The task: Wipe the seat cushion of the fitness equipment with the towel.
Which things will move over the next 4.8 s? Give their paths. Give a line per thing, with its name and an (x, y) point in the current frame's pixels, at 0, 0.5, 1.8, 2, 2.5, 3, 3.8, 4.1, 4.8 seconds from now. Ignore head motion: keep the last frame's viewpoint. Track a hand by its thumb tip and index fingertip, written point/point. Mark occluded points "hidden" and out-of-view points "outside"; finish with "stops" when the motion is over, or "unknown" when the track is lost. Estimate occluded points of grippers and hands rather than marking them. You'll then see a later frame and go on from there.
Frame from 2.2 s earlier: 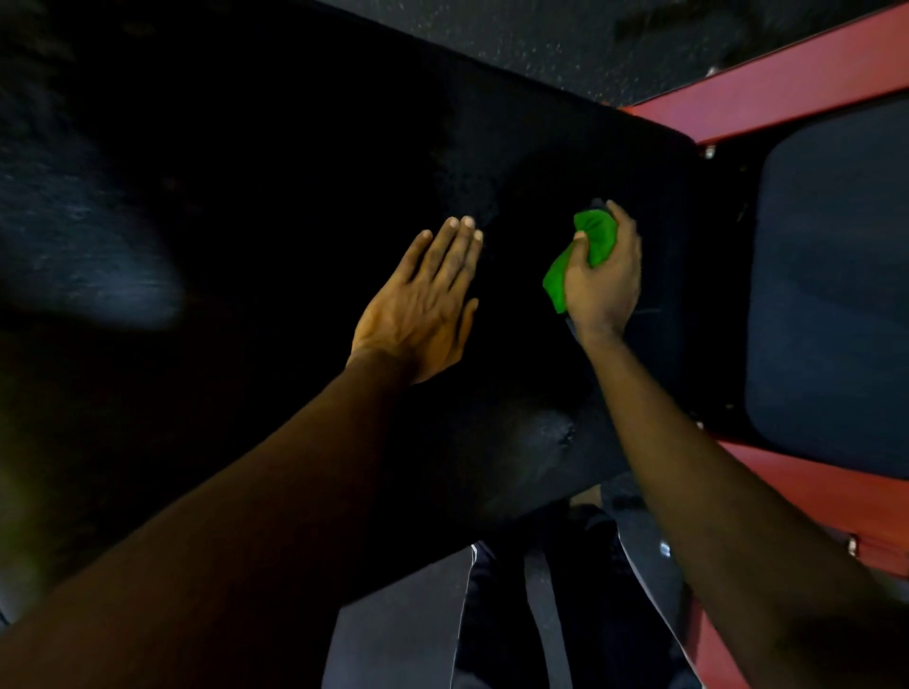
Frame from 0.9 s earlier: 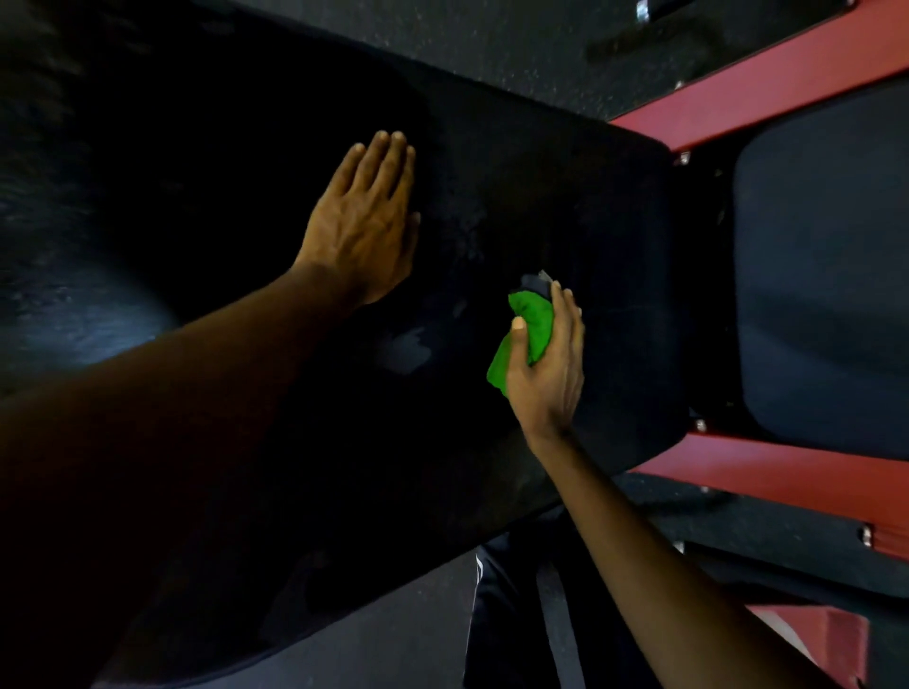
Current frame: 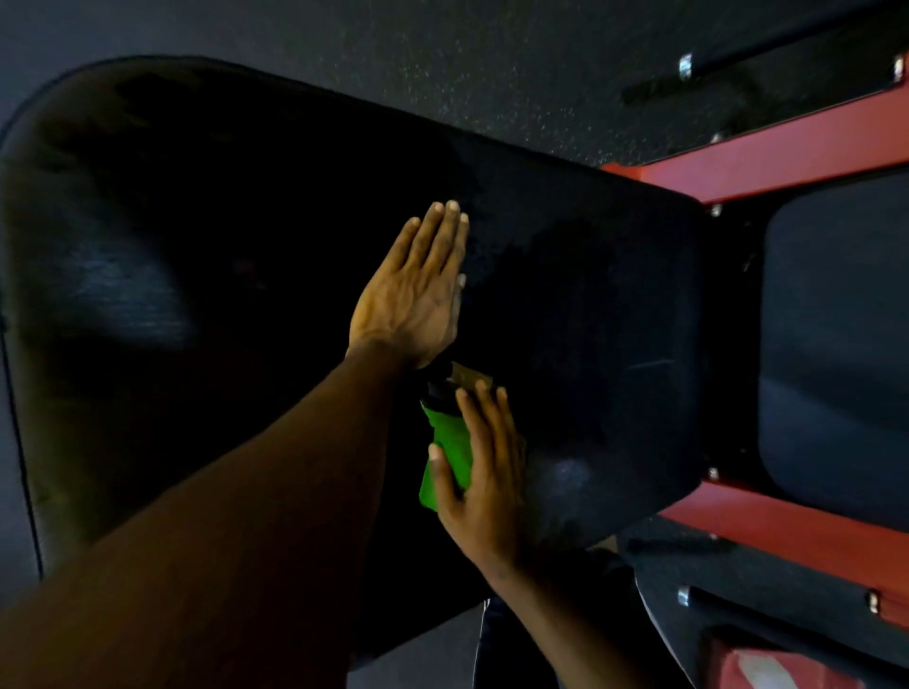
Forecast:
green and grey towel: (454, 442) (515, 268) (490, 171) (530, 192) (500, 172) (522, 209) (566, 243) (540, 217) (586, 265)
right hand: (437, 443)/(462, 390) (504, 239)/(531, 212) (476, 147)/(490, 112) (517, 174)/(530, 137) (494, 156)/(504, 119) (515, 190)/(531, 152) (564, 228)/(586, 200) (540, 194)/(555, 162) (584, 250)/(601, 215)

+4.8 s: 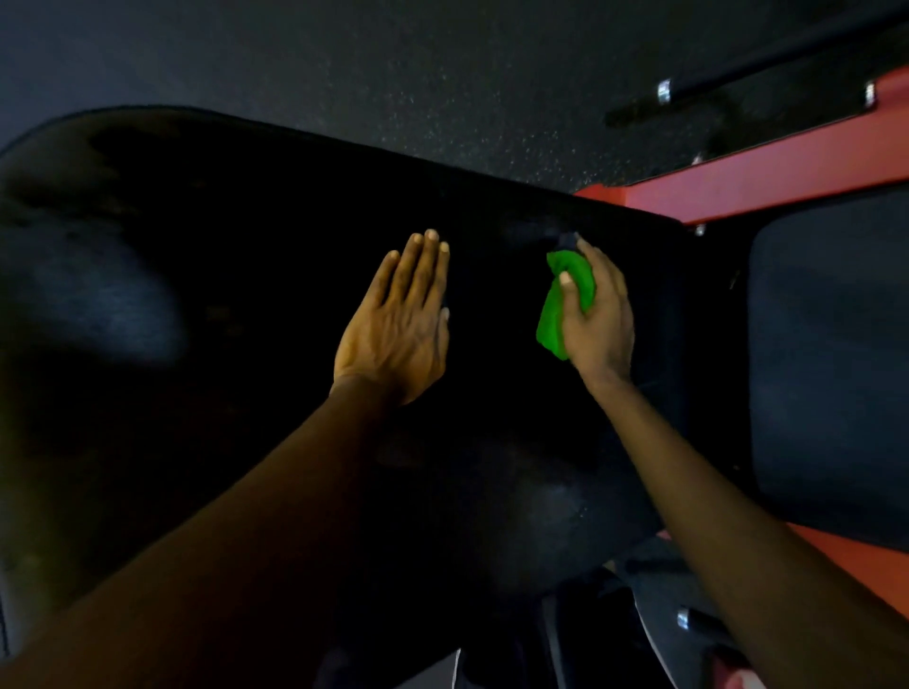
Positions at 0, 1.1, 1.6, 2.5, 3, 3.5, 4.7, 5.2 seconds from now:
green and grey towel: (570, 294) (629, 291) (615, 236) (651, 241) (632, 258) (651, 300) (666, 272) (663, 302)
left hand: (446, 305)/(433, 239) (556, 288)/(562, 234) stops
right hand: (567, 279)/(582, 244) (629, 279)/(653, 262) (615, 220)/(630, 198) (657, 228)/(673, 212) (632, 246)/(647, 218) (653, 290)/(676, 270) (667, 265)/(683, 248) (668, 288)/(683, 273)

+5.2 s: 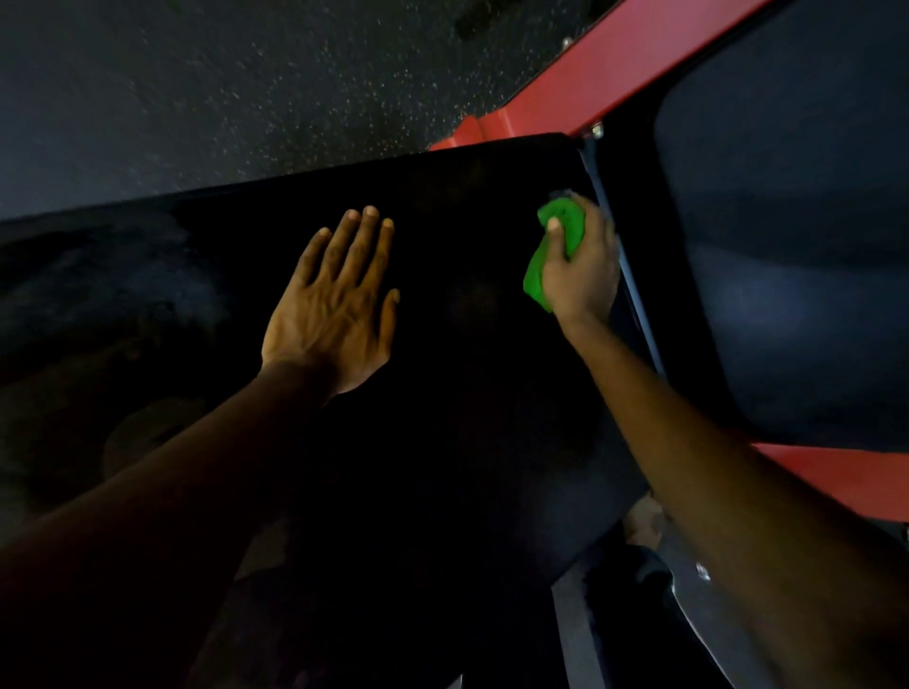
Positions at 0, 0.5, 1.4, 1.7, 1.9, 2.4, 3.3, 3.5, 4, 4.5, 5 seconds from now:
green and grey towel: (558, 244) (592, 318) (551, 187) (570, 187) (550, 163) (559, 279) (599, 384) (602, 381) (626, 406) (569, 487) (634, 462)
left hand: (392, 288)/(377, 219) (394, 290)/(379, 221) (485, 256)/(474, 198) (486, 253)/(473, 195) (487, 252)/(474, 194) (487, 252)/(473, 192) (484, 256)/(474, 196) (484, 257)/(474, 196) (487, 259)/(477, 204) (538, 382)/(539, 331) (564, 438)/(566, 387)
right hand: (555, 227)/(572, 199) (591, 307)/(616, 275) (551, 159)/(556, 143) (566, 154)/(577, 138) (551, 136)/(558, 118) (563, 258)/(585, 231) (599, 365)/(621, 336) (591, 368)/(619, 338) (620, 395)/(653, 365) (567, 469)/(585, 424) (629, 459)/(666, 425)

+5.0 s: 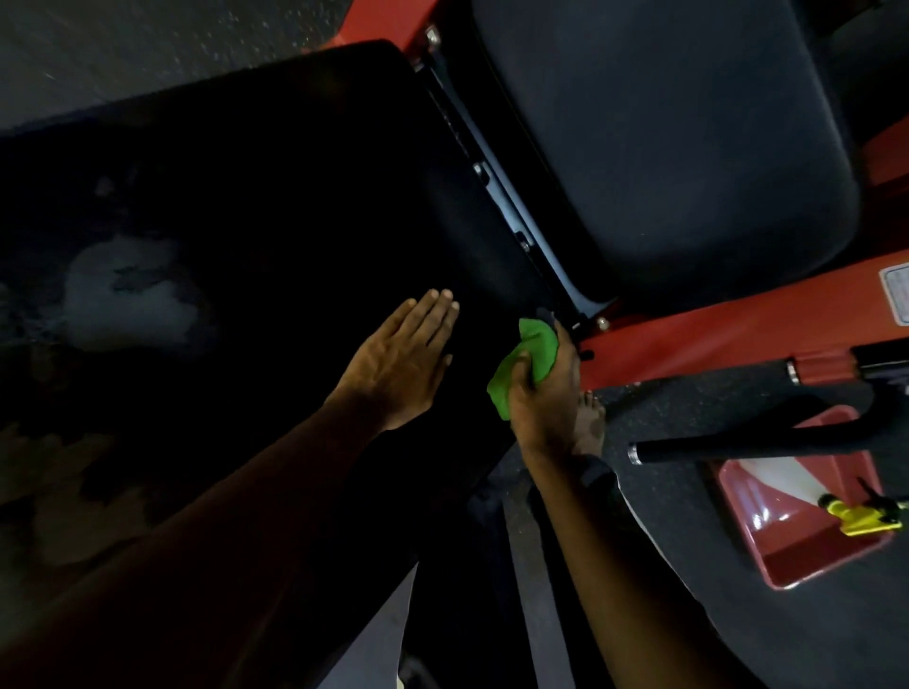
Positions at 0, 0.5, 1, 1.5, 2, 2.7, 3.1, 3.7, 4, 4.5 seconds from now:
green and grey towel: (528, 362) (545, 317) (525, 356) (520, 387) (547, 345) (533, 377) (481, 481) (517, 420) (410, 591) (488, 479)
left hand: (445, 351)/(444, 302) (450, 352)/(449, 297) (451, 350)/(451, 294) (450, 351)/(450, 295) (453, 350)/(455, 295) (444, 405)/(447, 352) (444, 418)/(445, 363) (444, 415)/(448, 362) (445, 417)/(447, 366) (381, 483)/(373, 425)
right hand: (522, 359)/(552, 319) (541, 308)/(561, 282) (522, 342)/(541, 315) (520, 367)/(540, 338) (546, 335)/(569, 315) (530, 369)/(549, 346) (478, 473)/(502, 437) (505, 423)/(530, 394) (403, 573)/(434, 525) (476, 478)/(498, 452)

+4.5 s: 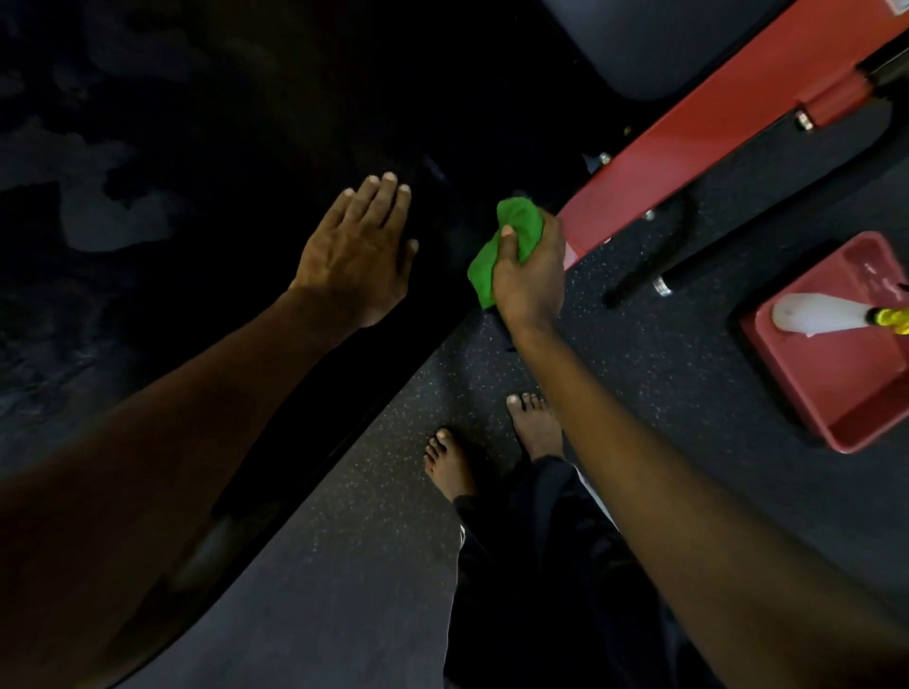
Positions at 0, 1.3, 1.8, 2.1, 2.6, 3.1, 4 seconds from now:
green and grey towel: (513, 246) (391, 201) (377, 167) (395, 292) (380, 341) (397, 325) (418, 363)
left hand: (405, 242)/(390, 184) (354, 250)/(311, 187) (347, 259)/(307, 197) (316, 334)/(279, 266) (350, 446)/(283, 343) (332, 463)/(273, 362) (328, 465)/(290, 361)
right hand: (501, 237)/(519, 218) (376, 184)/(375, 141) (361, 165)/(365, 129) (374, 278)/(373, 225) (358, 330)/(367, 275) (377, 315)/(392, 263) (401, 352)/(406, 301)

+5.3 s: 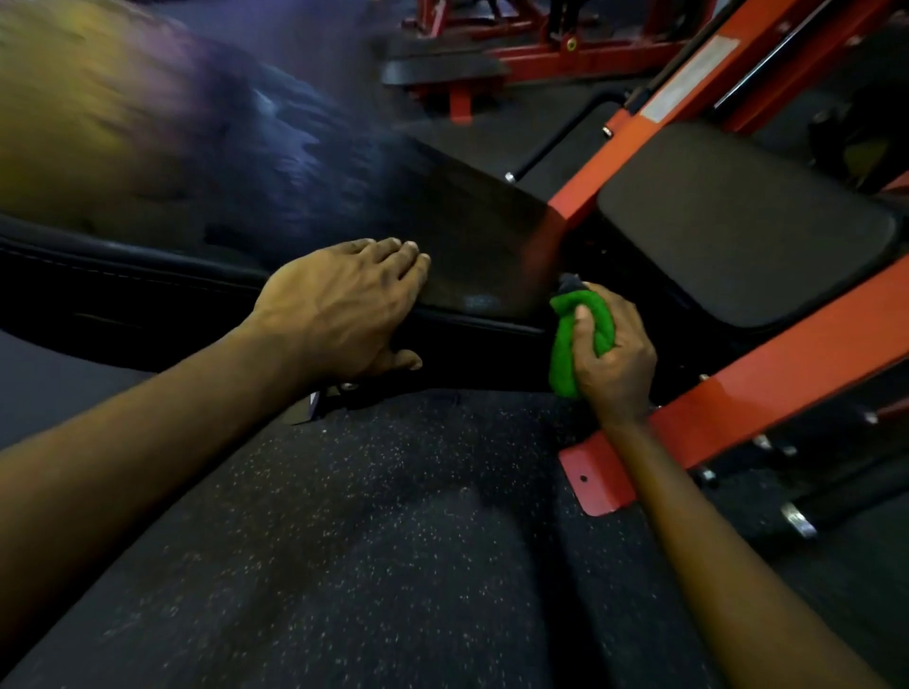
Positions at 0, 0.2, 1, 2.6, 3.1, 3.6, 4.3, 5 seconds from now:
green and grey towel: (581, 335) (565, 332) (623, 346) (511, 326) (401, 313) (212, 290) (213, 307) (153, 333)
left hand: (434, 355)/(438, 243) (431, 349)/(435, 239) (432, 351)/(431, 237) (291, 345)/(265, 199) unknown
right hand: (587, 310)/(585, 291) (569, 301)/(576, 275) (630, 325)/(630, 310) (515, 295)/(516, 279) unknown

